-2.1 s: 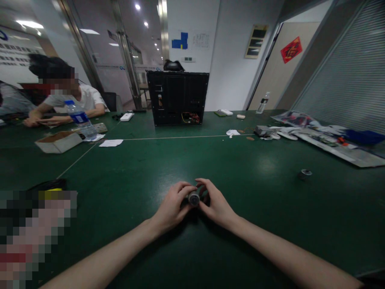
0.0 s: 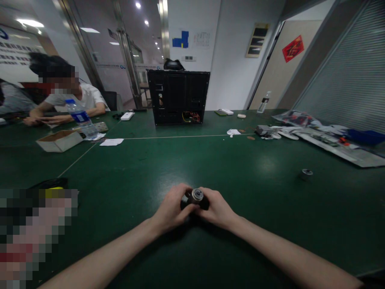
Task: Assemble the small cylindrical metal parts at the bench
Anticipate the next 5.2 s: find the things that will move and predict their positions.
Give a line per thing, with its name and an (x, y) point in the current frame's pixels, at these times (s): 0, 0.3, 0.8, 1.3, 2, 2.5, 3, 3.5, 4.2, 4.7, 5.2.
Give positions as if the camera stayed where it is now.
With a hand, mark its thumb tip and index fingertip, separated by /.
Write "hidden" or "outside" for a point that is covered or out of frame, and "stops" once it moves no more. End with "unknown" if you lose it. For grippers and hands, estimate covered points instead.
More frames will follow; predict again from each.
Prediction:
left hand: (193, 205)/(194, 196) (192, 201)/(196, 192) (196, 209)/(197, 198) (194, 208)/(197, 200) (191, 204)/(196, 190) (191, 199)/(194, 188) (192, 194)/(193, 195) (193, 200)/(193, 189) (194, 202)/(194, 192) (197, 207)/(199, 197) (193, 200)/(194, 192)
right hand: (194, 209)/(195, 202) (197, 208)/(191, 197) (194, 211)/(194, 200) (195, 211)/(197, 207) (193, 214)/(193, 206) (190, 218)/(195, 209) (195, 207)/(205, 213) (195, 210)/(195, 202) (201, 204)/(192, 192) (196, 194)/(195, 195) (201, 195)/(198, 195)

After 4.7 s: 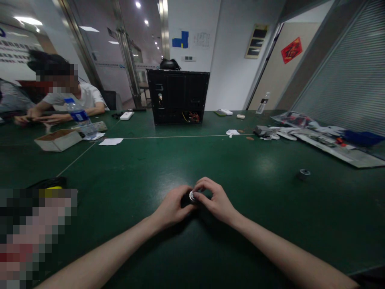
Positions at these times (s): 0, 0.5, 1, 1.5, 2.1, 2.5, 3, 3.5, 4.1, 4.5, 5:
larger metal cylinder: (192, 197) (190, 195) (191, 195) (194, 190) (339, 192) (341, 193) (344, 195) stops
left hand: (196, 206)/(197, 196) (192, 199)/(193, 191) (187, 188)/(191, 190) (177, 182)/(187, 188) (179, 184)/(188, 189) (179, 185)/(189, 190) (181, 186)/(189, 190) (184, 185)/(191, 190) stops
right hand: (195, 193)/(194, 194) (200, 194)/(197, 194) (201, 189)/(198, 185) (194, 197)/(193, 186) (326, 189)/(336, 192) (331, 187)/(366, 175) (203, 200)/(195, 194) (199, 192)/(196, 188) (200, 186)/(198, 188) (200, 185)/(200, 188) (199, 191)/(197, 186)

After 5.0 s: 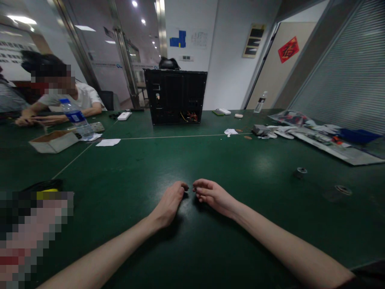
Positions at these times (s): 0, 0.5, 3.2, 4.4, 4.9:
smaller metal cylinder: (301, 173) (301, 173) (301, 173) (187, 202) (188, 198)
right hand: (197, 191)/(195, 186) (197, 190)/(195, 189) (321, 178)/(330, 172) (193, 211)/(185, 196) (191, 209)/(185, 196)

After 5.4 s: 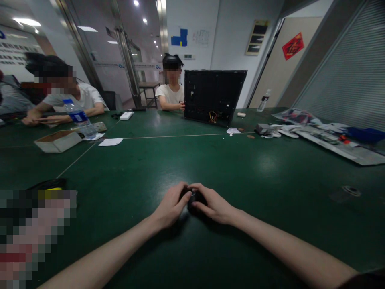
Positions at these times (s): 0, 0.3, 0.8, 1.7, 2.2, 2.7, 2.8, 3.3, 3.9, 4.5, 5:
left hand: (191, 192)/(193, 195) (192, 194)/(192, 195) (185, 187)/(189, 199) (187, 188)/(190, 203) (186, 188)/(190, 201) (194, 197)/(191, 196) (194, 198)/(191, 196) (194, 194)/(190, 201) (195, 195)/(191, 201) (194, 194)/(194, 200) (198, 198)/(192, 200)
right hand: (194, 206)/(187, 189) (193, 208)/(187, 187) (193, 205)/(188, 192) (197, 196)/(191, 198) (193, 208)/(190, 187) (197, 211)/(187, 189) (197, 210)/(187, 189) (195, 211)/(187, 189) (198, 211)/(190, 191) (199, 210)/(191, 190) (198, 214)/(189, 192)

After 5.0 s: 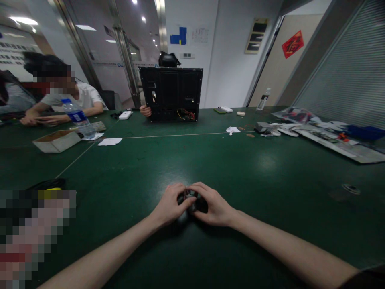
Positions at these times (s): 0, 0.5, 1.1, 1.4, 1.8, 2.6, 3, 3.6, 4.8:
left hand: (195, 197)/(190, 200) (191, 194)/(194, 199) (194, 198)/(193, 204) (194, 197)/(192, 201) (190, 195)/(191, 200) (189, 198)/(193, 201) (195, 197)/(191, 197) (194, 197)/(190, 195) (188, 187)/(186, 200)
right hand: (195, 213)/(186, 191) (196, 209)/(190, 187) (196, 211)/(187, 191) (197, 210)/(188, 190) (197, 210)/(189, 189) (196, 215)/(186, 190) (195, 213)/(186, 190) (194, 214)/(186, 191) (191, 205)/(190, 191)

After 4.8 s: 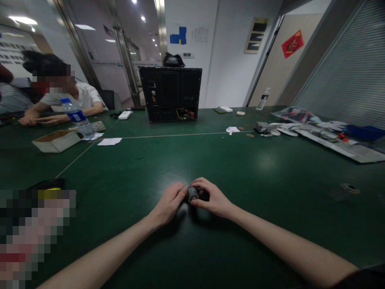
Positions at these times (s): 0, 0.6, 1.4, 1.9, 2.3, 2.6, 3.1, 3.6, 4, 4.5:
smaller metal cylinder: (192, 194) (192, 196) (189, 197) (189, 197) (189, 195) (187, 194) (187, 195) (188, 194) (190, 192) (205, 175)
left hand: (188, 187)/(186, 199) (194, 201)/(191, 194) (192, 202)/(193, 195) (192, 202)/(193, 195) (191, 200)/(192, 194) (189, 198)/(191, 192) (184, 202)/(188, 189) (179, 196)/(185, 187) stops
right hand: (191, 205)/(189, 190) (195, 208)/(190, 190) (195, 197)/(191, 196) (195, 197)/(193, 196) (197, 193)/(194, 192) (198, 196)/(196, 195) (199, 197)/(194, 190) (190, 200)/(186, 190) (191, 197)/(189, 191) (204, 178)/(204, 173)

